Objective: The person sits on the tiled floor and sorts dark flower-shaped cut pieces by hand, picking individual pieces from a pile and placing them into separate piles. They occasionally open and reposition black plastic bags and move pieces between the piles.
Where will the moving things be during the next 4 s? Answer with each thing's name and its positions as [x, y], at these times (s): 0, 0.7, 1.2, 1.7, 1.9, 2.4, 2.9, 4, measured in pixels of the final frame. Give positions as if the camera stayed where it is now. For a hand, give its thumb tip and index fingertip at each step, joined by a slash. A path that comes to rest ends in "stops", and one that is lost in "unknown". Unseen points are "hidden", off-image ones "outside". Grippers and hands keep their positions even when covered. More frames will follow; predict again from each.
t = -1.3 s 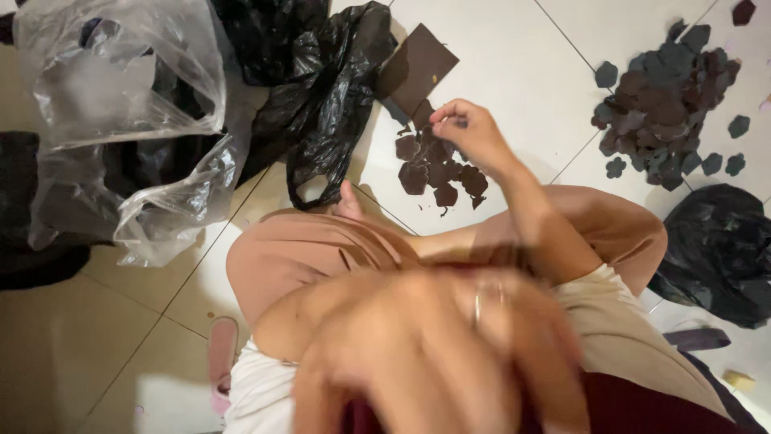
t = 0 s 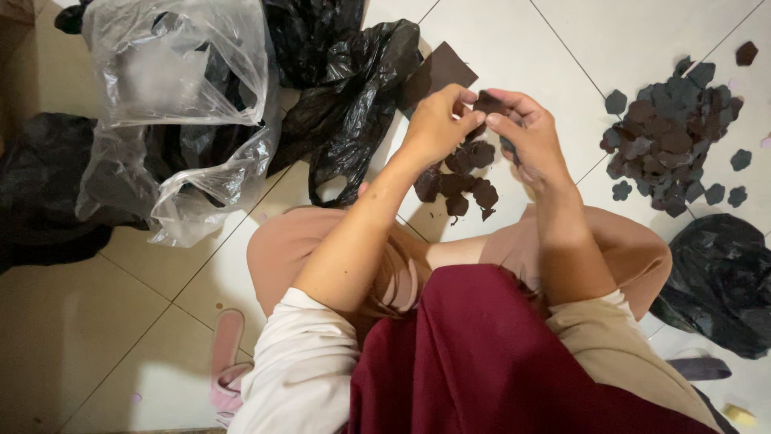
dark brown flower-shaped piece: [488, 104] [487, 90] [492, 89] [505, 93] [510, 93] [504, 98] stops
small bunch of dark grey flower pieces: [510, 147] [516, 136] [518, 131] [524, 125] [523, 127] [512, 140] [518, 138] [531, 136]
left hand: [480, 115]/[470, 98] [488, 103]/[476, 78] [493, 103]/[479, 90] [496, 111]/[492, 106] [493, 114]/[487, 111] [495, 108]/[493, 107] [499, 101]/[496, 100] [483, 90]/[480, 86]
right hand: [491, 120]/[491, 98] [498, 111]/[501, 113] [500, 111]/[504, 111] [502, 108]/[509, 112] [502, 112]/[510, 111] [510, 113]/[510, 109] [510, 105]/[510, 110] [523, 106]/[528, 108]

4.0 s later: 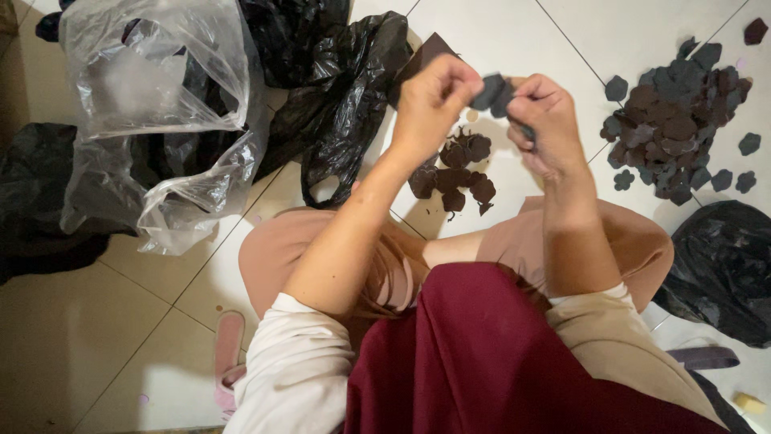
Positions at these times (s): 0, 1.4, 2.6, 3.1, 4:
dark brown flower-shaped piece: hidden [484, 114] [493, 100] [495, 107] [509, 107]
left hand: [474, 82]/[470, 78] [467, 106]/[460, 98] [488, 116]/[479, 113] [490, 126]/[483, 121] [492, 99]/[494, 100]
right hand: [514, 98]/[521, 99] [492, 116]/[500, 107] [496, 119]/[504, 114] [500, 125]/[503, 126] [536, 109]/[511, 93]

